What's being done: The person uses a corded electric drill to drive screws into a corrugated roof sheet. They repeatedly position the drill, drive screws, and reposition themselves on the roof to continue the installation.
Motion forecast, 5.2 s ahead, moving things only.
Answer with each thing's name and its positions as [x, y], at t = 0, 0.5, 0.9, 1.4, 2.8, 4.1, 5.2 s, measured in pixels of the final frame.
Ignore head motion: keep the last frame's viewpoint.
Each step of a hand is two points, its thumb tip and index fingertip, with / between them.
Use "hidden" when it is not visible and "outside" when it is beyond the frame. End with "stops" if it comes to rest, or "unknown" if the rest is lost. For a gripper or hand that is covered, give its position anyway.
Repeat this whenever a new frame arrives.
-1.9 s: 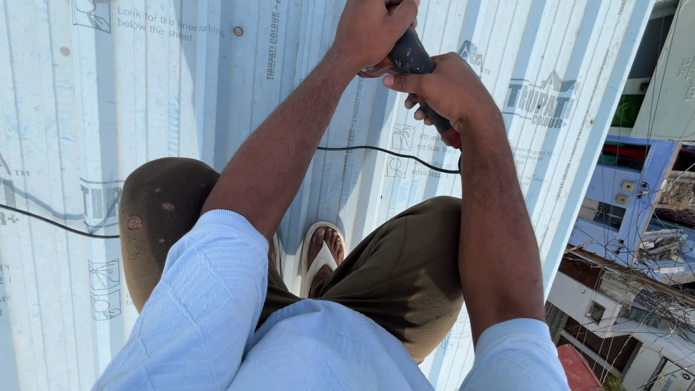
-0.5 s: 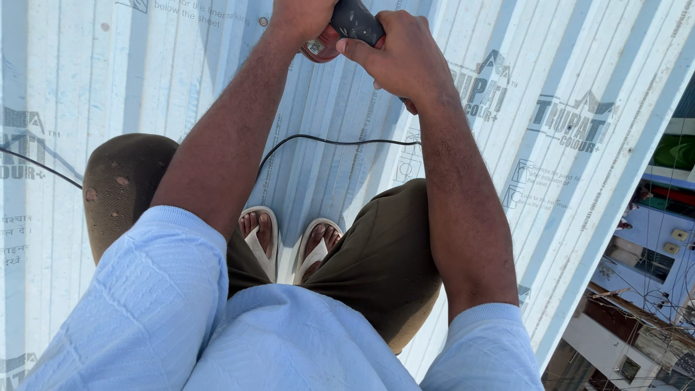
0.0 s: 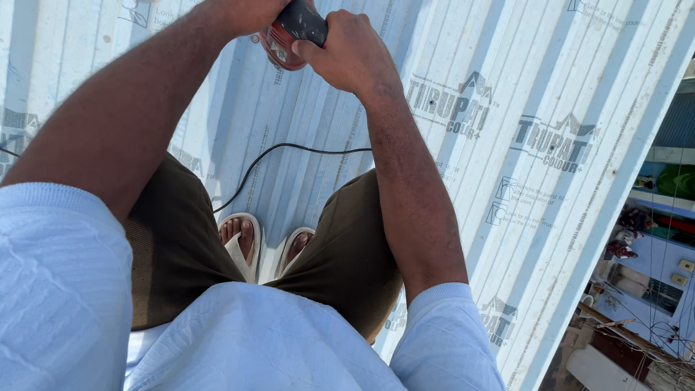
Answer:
red and black corded drill: [295, 28] [284, 35] [320, 59] [299, 88] [278, 89] outside outside
right hand: [299, 46]/[325, 50] [293, 57]/[318, 45] [320, 93]/[345, 78] [328, 147]/[330, 89] [308, 162]/[322, 103] [254, 6]/[294, 19] [256, 18]/[284, 29]

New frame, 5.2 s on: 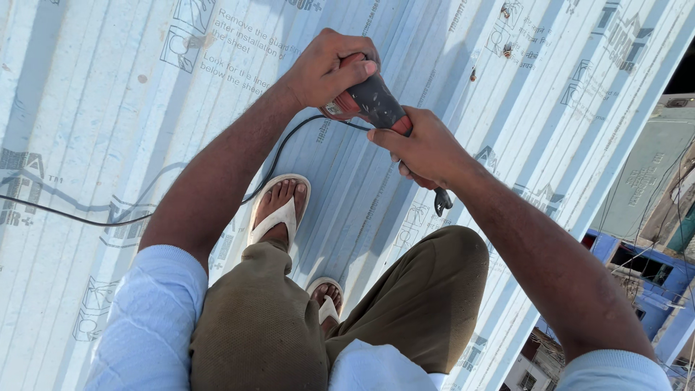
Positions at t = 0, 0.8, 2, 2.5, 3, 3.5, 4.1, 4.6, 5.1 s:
red and black corded drill: [365, 96] [362, 101] [368, 147] [351, 165] [333, 160] [348, 160] [351, 158] [363, 168] [364, 197]
metal roofing screw: hidden hidden [308, 73] [279, 98] [256, 121] [273, 120] [274, 122] [334, 55] [326, 99]
left hand: [370, 68]/[370, 74] [359, 77]/[363, 82] [393, 160]/[392, 150] [383, 190]/[376, 178] [371, 168]/[360, 162] [393, 177]/[380, 169] [401, 177]/[385, 169] [395, 262]/[389, 237] [308, 60]/[346, 72]
right hand: [371, 138]/[386, 141] [361, 146]/[380, 152] [393, 219]/[395, 183] [367, 225]/[381, 214] [360, 212]/[372, 206] [383, 222]/[395, 214] [391, 219]/[400, 211] [383, 133]/[344, 153] [349, 208]/[354, 170]

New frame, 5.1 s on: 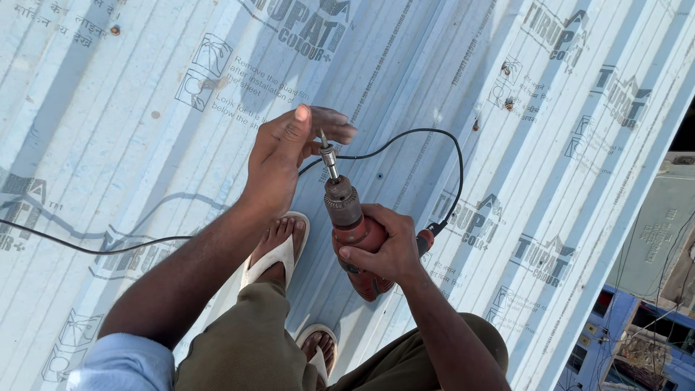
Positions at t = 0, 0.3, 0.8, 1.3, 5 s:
red and black corded drill: [361, 241] [359, 245] [356, 253] [328, 222] outside
metal roofing screw: [324, 140] [327, 145] [359, 140] hidden hidden
left hand: [305, 102]/[344, 116] [317, 140]/[340, 153] [324, 167]/[329, 165] [315, 197]/[331, 190] outside
right hand: [344, 251]/[351, 212] [340, 252]/[347, 214] [340, 250]/[345, 222] [327, 228]/[354, 179] [2, 16]/[75, 29]

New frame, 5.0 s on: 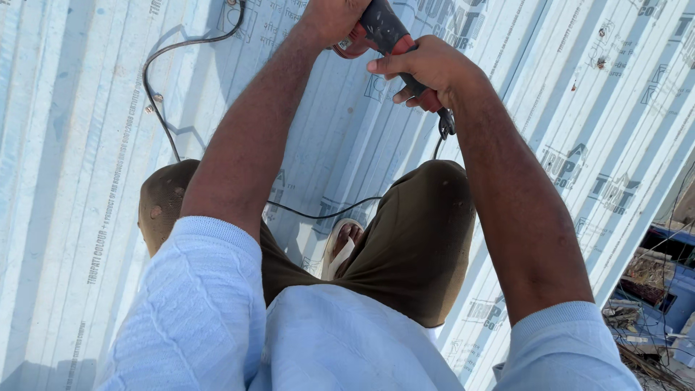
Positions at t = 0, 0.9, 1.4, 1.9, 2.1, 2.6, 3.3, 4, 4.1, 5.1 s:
red and black corded drill: [375, 27] [398, 26] [429, 35] [435, 70] [437, 64] [401, 118] [379, 129] [391, 95] [391, 95] [391, 101]
metal roofing screw: hidden hidden hidden hidden outside hidden hidden outside outside [504, 38]
left hand: outside outside outside [461, 44]/[443, 47] [470, 119]/[462, 111] [432, 120]/[416, 87] [392, 112]/[388, 105] [407, 92]/[374, 83] [412, 87]/[382, 74] [395, 135]/[380, 86]
right hand: [381, 73]/[392, 69] [396, 66]/[404, 70] [423, 75]/[434, 83] [497, 55]/[419, 88] [495, 40]/[417, 65] [414, 78]/[383, 84] [381, 91]/[360, 109] [394, 91]/[409, 81] [401, 95]/[416, 74] [590, 33]/[577, 34]

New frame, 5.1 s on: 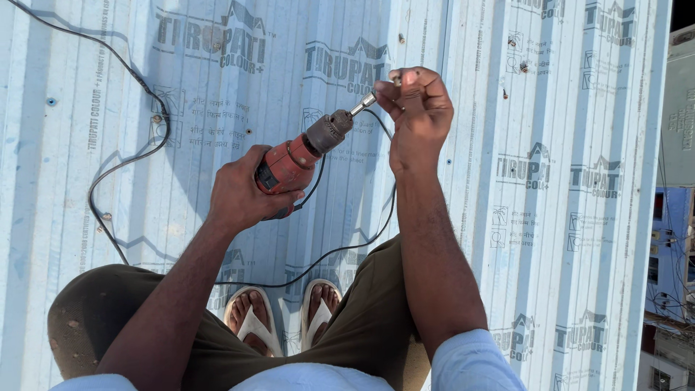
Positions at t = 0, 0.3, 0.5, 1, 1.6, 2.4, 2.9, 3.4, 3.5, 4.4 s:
red and black corded drill: [285, 168] [273, 170] [257, 165] [258, 143] [321, 114] [334, 39] [213, 111] [169, 101] [159, 93] [93, 80]
metal roofing screw: [394, 81] [374, 93] [354, 98] [302, 110] [245, 124] stops
left hand: [297, 198]/[272, 158] [292, 194]/[263, 161] [279, 173]/[255, 153] [209, 129]/[204, 128] [132, 193]/[112, 193] unknown
right hand: [415, 71]/[408, 74] [397, 80]/[401, 80] [336, 126]/[355, 96] [295, 182]/[302, 174] [351, 173]/[356, 168] [338, 108]/[346, 96] [245, 158]/[263, 154] [205, 127]/[224, 132] [194, 118]/[214, 122] [144, 99]/[166, 85]

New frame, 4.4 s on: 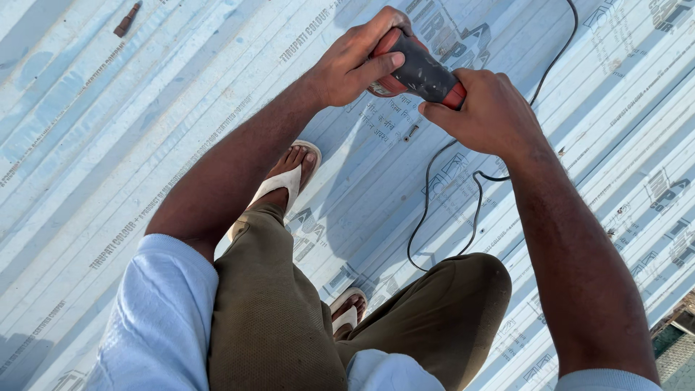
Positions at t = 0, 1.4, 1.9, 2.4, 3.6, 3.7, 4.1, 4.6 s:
red and black corded drill: [407, 67] [429, 79] [447, 88] [415, 135] [402, 139] [405, 137] [402, 135] [401, 153]
metal roofing screw: hidden hidden hidden [358, 60] [350, 76] [351, 76] [350, 80] [352, 92]
left hand: [403, 61]/[411, 38] [437, 50]/[431, 50] [457, 55]/[449, 54] [453, 174]/[444, 150] [442, 176]/[436, 155] [444, 170]/[438, 149] [444, 165]/[436, 147] [440, 190]/[432, 171]
right hand: [428, 113]/[452, 114] [415, 125]/[424, 129] [430, 131]/[441, 137] [418, 207]/[428, 206] [412, 209]/[421, 210] [416, 204]/[423, 206] [416, 202]/[424, 204] [411, 219]/[417, 222]

